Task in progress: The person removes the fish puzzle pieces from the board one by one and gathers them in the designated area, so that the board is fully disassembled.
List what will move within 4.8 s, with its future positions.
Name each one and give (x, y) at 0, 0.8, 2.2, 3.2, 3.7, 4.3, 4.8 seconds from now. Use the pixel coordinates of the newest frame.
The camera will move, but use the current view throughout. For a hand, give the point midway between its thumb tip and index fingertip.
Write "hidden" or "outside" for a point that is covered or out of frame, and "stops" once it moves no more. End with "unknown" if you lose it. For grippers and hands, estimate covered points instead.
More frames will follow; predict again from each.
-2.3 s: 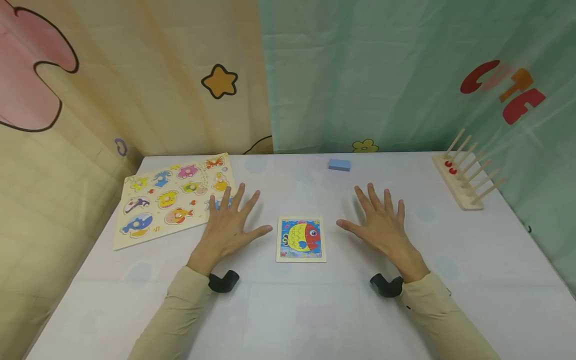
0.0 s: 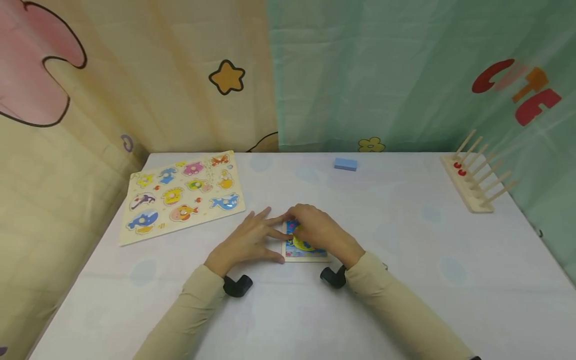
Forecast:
blue corner puzzle piece: (292, 226) (292, 226) (292, 226) (293, 223) (293, 223) (317, 222) (347, 225)
right hand: (287, 228) (291, 228) (288, 228) (287, 224) (284, 223) (314, 220) (345, 221)

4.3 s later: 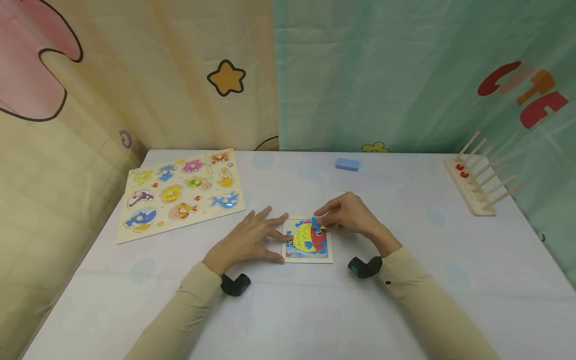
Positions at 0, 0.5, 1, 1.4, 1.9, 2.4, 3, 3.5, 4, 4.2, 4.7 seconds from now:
blue corner puzzle piece: (318, 223) (349, 227) stops
right hand: (315, 221) (346, 222) (346, 223) (346, 222) (340, 217) (307, 224) stops

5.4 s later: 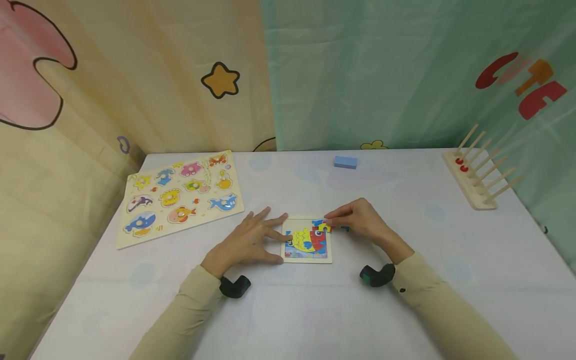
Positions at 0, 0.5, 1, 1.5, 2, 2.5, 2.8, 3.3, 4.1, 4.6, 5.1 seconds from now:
yellow and blue edge puzzle piece: (324, 226) (353, 225) (365, 224) stops
right hand: (325, 222) (354, 221) (365, 220) (366, 221) (366, 221) (361, 214) (339, 214) (311, 219) (310, 220) (313, 221) (310, 224)

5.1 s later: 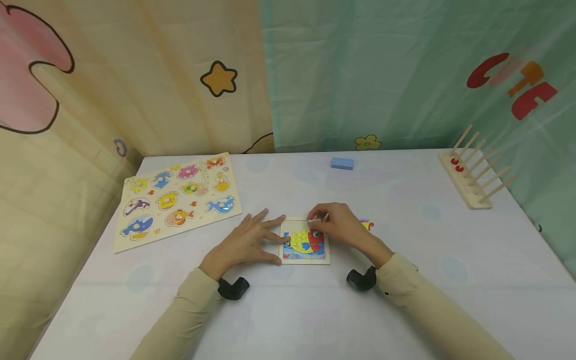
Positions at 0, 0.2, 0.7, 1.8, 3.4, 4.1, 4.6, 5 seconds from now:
fish-eye corner puzzle piece: (315, 228) (315, 227) (316, 226) (375, 224) (381, 225) stops
right hand: (308, 225) (312, 225) (315, 224) (376, 219) (384, 221) (375, 213) (335, 217) (307, 228)

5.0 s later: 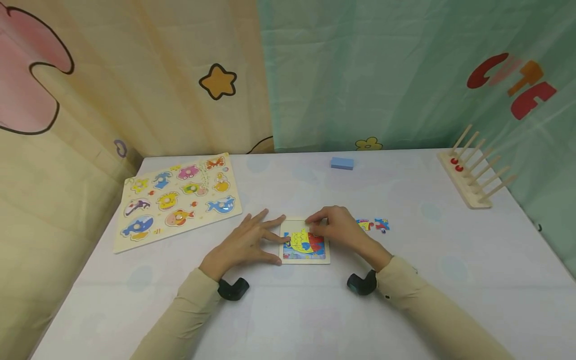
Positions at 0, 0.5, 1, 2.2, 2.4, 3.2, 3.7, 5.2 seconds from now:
fish-tail edge puzzle piece: (290, 241) (290, 241) (291, 240) (291, 239) (290, 239) (290, 240) (293, 236) (348, 240)
right hand: (307, 228) (293, 240) (293, 241) (293, 241) (294, 241) (291, 241) (294, 234) (349, 238)

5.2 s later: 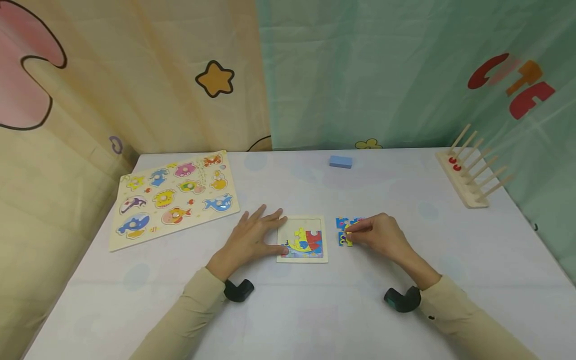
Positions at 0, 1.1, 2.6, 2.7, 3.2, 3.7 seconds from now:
right hand: (347, 237) (346, 236) (300, 238) stops

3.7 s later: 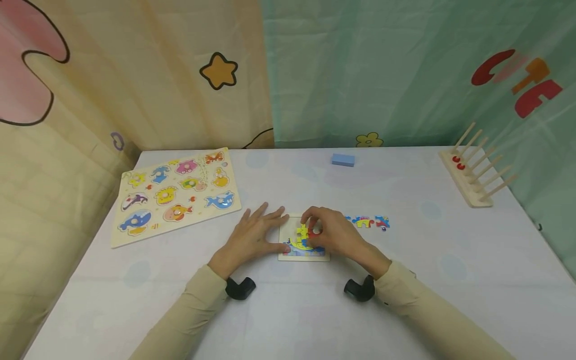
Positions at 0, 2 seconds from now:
yellow center puzzle piece: (303, 234) (364, 235)
right hand: (302, 234) (367, 235)

